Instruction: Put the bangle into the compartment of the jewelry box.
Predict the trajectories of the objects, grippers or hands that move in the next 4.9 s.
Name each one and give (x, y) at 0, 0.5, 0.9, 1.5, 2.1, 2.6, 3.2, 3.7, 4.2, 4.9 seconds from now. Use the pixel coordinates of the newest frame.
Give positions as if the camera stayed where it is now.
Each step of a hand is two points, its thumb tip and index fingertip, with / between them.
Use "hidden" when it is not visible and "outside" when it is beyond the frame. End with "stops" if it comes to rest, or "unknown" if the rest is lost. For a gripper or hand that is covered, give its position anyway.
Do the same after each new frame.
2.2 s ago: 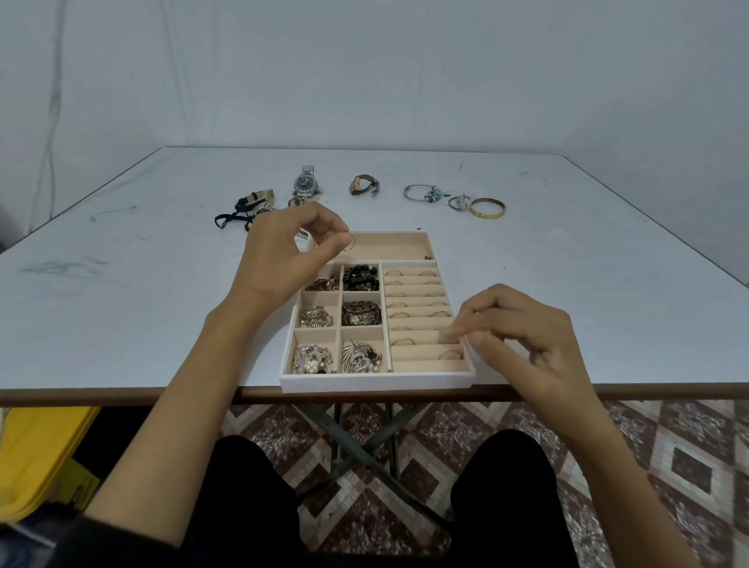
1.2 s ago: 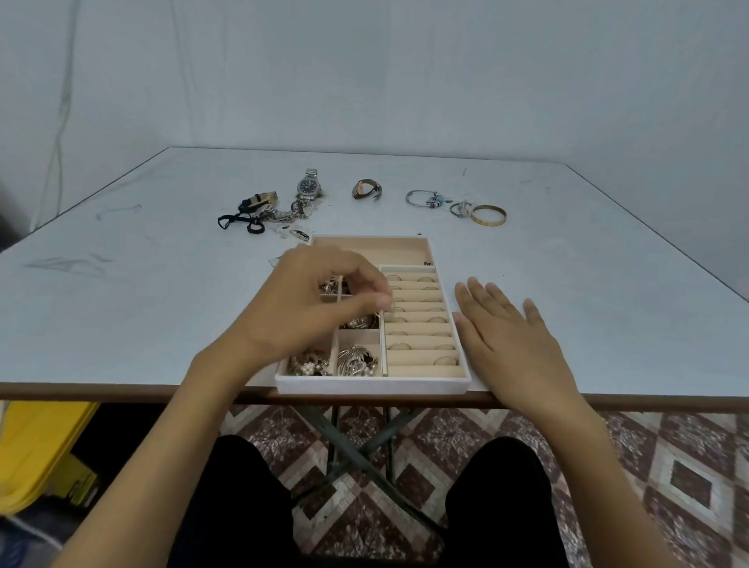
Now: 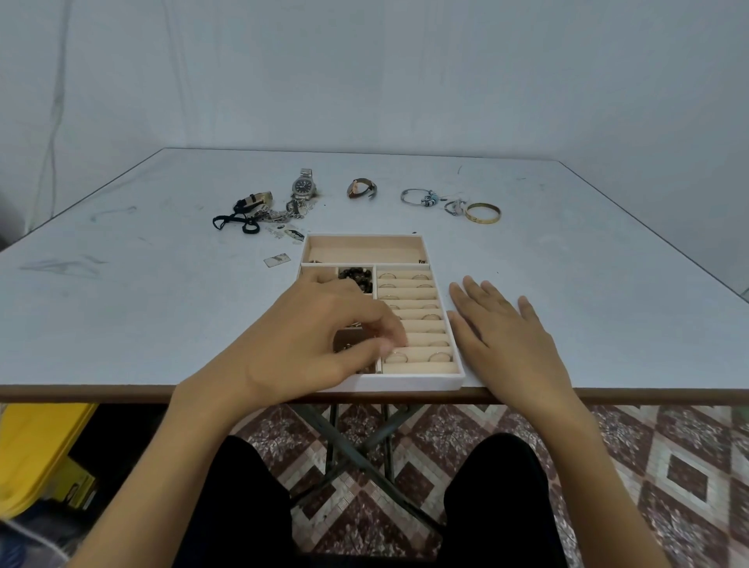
gold bangle: (482, 213) (482, 213) (482, 213) (482, 213) (482, 213) (482, 213) (477, 210) (474, 208) (477, 213) (426, 196)
black cord bracelet: (235, 223) (235, 223) (235, 223) (235, 223) (235, 223) (239, 203) (253, 185) (268, 166) (288, 175) (292, 179)
left hand: (396, 340)/(412, 338) (389, 346)/(407, 357) (378, 345)/(409, 356) (352, 315)/(379, 315) (279, 215)/(302, 211) (248, 226)/(240, 206) (251, 217)/(256, 218) (278, 189)/(278, 183) (293, 201)/(292, 190) (293, 202)/(292, 191)
right hand: (451, 307)/(453, 275) (453, 308)/(452, 275) (452, 308)/(452, 275) (453, 308)/(452, 275) (448, 304)/(449, 274) (453, 294)/(448, 269) (445, 238)/(439, 239) (457, 209)/(482, 207) (460, 216)/(475, 200) (422, 211)/(410, 184)

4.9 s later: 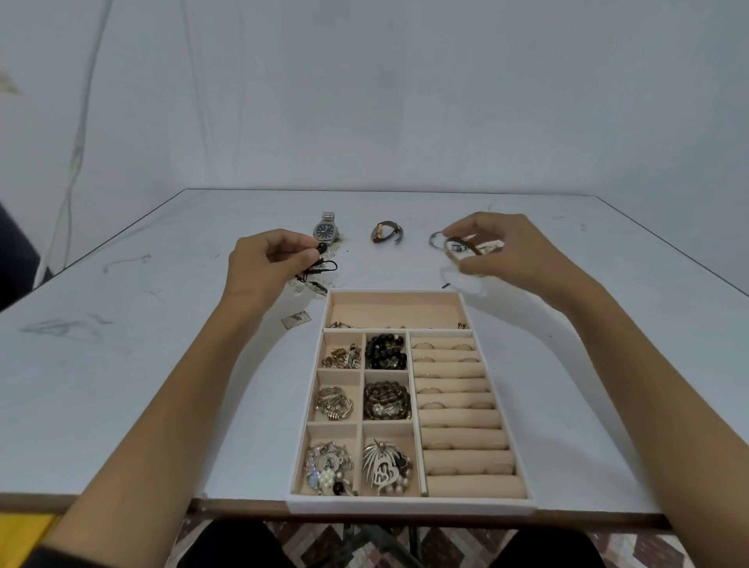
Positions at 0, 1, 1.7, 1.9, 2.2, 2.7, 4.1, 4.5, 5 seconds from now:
gold bangle: (463, 248) (431, 308) (431, 310) (432, 305) (432, 312) stops
black cord bracelet: (320, 261) (326, 269) (330, 277) (331, 278) (331, 280) (331, 279) (330, 326) (340, 351) (353, 383)
left hand: (315, 254)/(314, 243) (321, 262)/(321, 250) (326, 267)/(327, 255) (326, 267)/(328, 256) (327, 268)/(330, 257) (328, 270)/(330, 257) (330, 308)/(335, 290) (341, 335)/(353, 322) (348, 377)/(358, 373)
right hand: (460, 265)/(444, 234) (455, 301)/(401, 273) (434, 295)/(419, 285) (442, 290)/(424, 280) (439, 301)/(427, 289) (446, 307)/(434, 298) (476, 304)/(472, 276) stops

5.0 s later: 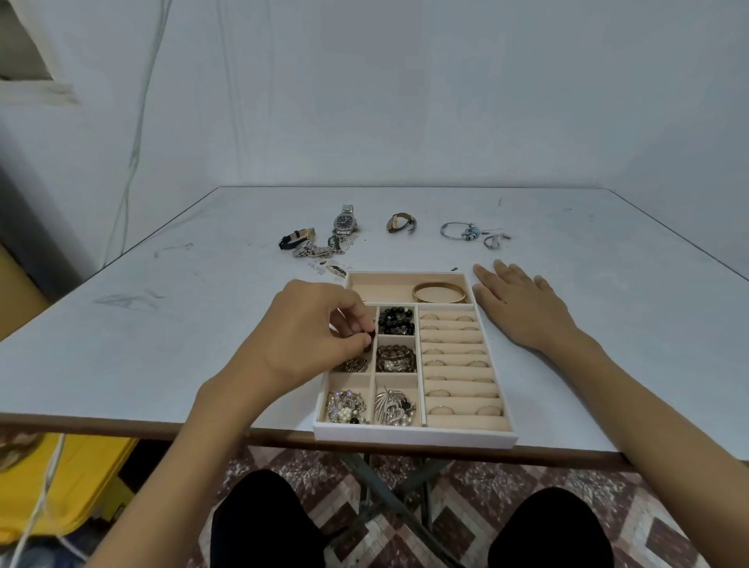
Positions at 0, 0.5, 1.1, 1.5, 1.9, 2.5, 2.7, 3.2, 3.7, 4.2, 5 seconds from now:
black cord bracelet: (367, 340) (366, 358) (358, 360) (357, 368) (361, 357) stops
left hand: (363, 339)/(372, 334) (363, 343)/(377, 354) (371, 357)/(378, 346) (380, 349)/(378, 348) (374, 365)/(379, 351) (359, 365)/(369, 365) (349, 357)/(372, 360) (364, 367)/(366, 354) (362, 275)/(361, 282) (343, 232)/(326, 243) (331, 224)/(346, 230)
right hand: (479, 285)/(478, 262) (480, 284)/(479, 262) (480, 285)/(479, 262) (480, 285)/(479, 263) (480, 284)/(479, 262) (480, 284)/(479, 262) (480, 284)/(479, 262) (480, 284)/(478, 262) (480, 285)/(477, 262) (477, 283)/(475, 262) (488, 231)/(505, 234)

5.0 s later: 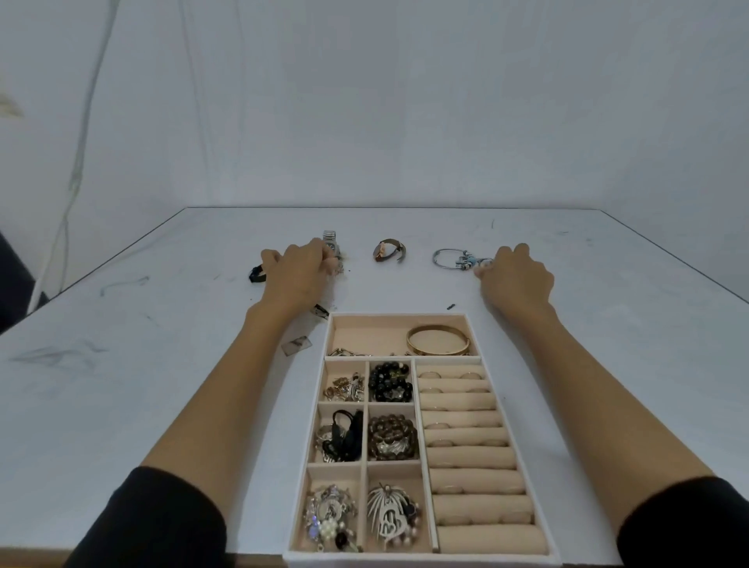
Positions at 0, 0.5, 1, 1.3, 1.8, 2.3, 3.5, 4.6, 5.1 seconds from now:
silver chain bracelet: hidden (338, 248) (324, 224) (317, 210) (299, 203) (302, 204) (310, 207) (311, 205) (326, 250)
silver bangle with pale charms: (482, 268) (500, 262) (467, 204) (449, 214) (447, 270) (451, 305) (432, 337) stops
left hand: (311, 254)/(328, 261) (341, 219)/(348, 232) (319, 193)/(331, 201) (313, 182)/(325, 188) (292, 166)/(306, 175) (295, 169)/(308, 177) (306, 178)/(317, 187) (299, 162)/(312, 157) (318, 212)/(331, 211)
right hand: (485, 261)/(503, 263) (505, 258)/(512, 270) (482, 212)/(473, 220) (474, 223)/(459, 233) (474, 283)/(468, 291) (469, 304)/(469, 318) (444, 348)/(440, 335) (470, 310)/(463, 287) (469, 308)/(461, 287)

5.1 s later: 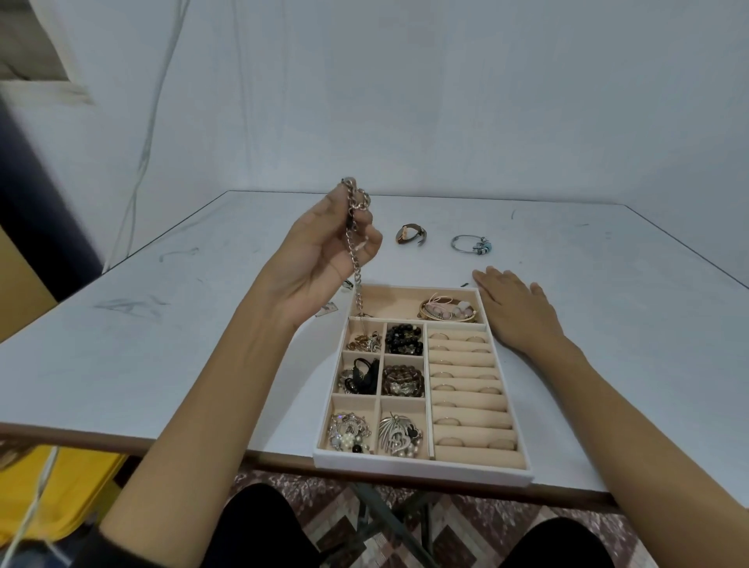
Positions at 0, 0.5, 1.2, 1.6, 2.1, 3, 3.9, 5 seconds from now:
silver chain bracelet: (355, 223) (366, 281) (364, 322) (365, 336) stops
left hand: (350, 189)/(361, 188) (369, 262)/(376, 260) (365, 306)/(365, 306) (380, 323)/(374, 320) (379, 327)/(375, 327) (372, 316)/(375, 314) (385, 249)/(394, 244) (355, 284)/(356, 271)
right hand: (481, 286)/(476, 269) (482, 286)/(476, 269) (481, 286)/(476, 269) (481, 287)/(476, 269) (480, 286)/(477, 270) (473, 288)/(448, 281) (466, 261)/(474, 246) (461, 257)/(475, 241)

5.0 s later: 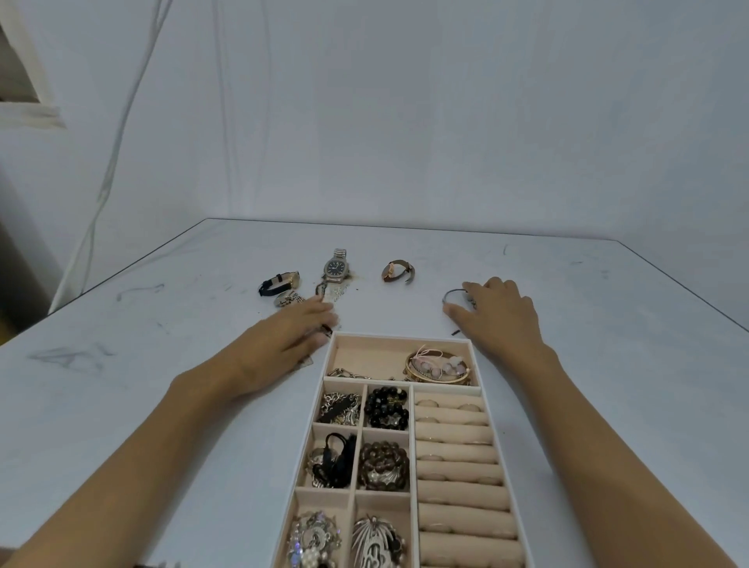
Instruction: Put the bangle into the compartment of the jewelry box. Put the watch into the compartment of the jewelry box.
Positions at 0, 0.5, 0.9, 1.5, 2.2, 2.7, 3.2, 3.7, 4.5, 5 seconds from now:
silver bangle with blue charms: (460, 300) (469, 298) (458, 303) (433, 353) (441, 359) (440, 359) (446, 363) (446, 363) hidden hidden
small silver watch: (289, 300) (289, 300) (289, 300) (289, 300) (289, 300) (289, 300) (289, 300) (289, 300) (295, 298) (304, 295)
left hand: (333, 334)/(337, 314) (324, 364)/(332, 318) (318, 357)/(330, 317) (319, 358)/(328, 318) (319, 358)/(328, 319) (319, 358)/(328, 319) (319, 351)/(325, 330) (287, 281)/(278, 302) (302, 285)/(289, 286) (323, 305)/(322, 291)
right hand: (452, 299)/(466, 281) (447, 305)/(467, 285) (433, 285)/(449, 303) (400, 360)/(449, 354) (417, 362)/(429, 338) (421, 363)/(436, 351) (441, 322)/(447, 329) (373, 264)/(384, 279) (331, 261)/(352, 257) (326, 265)/(339, 258)

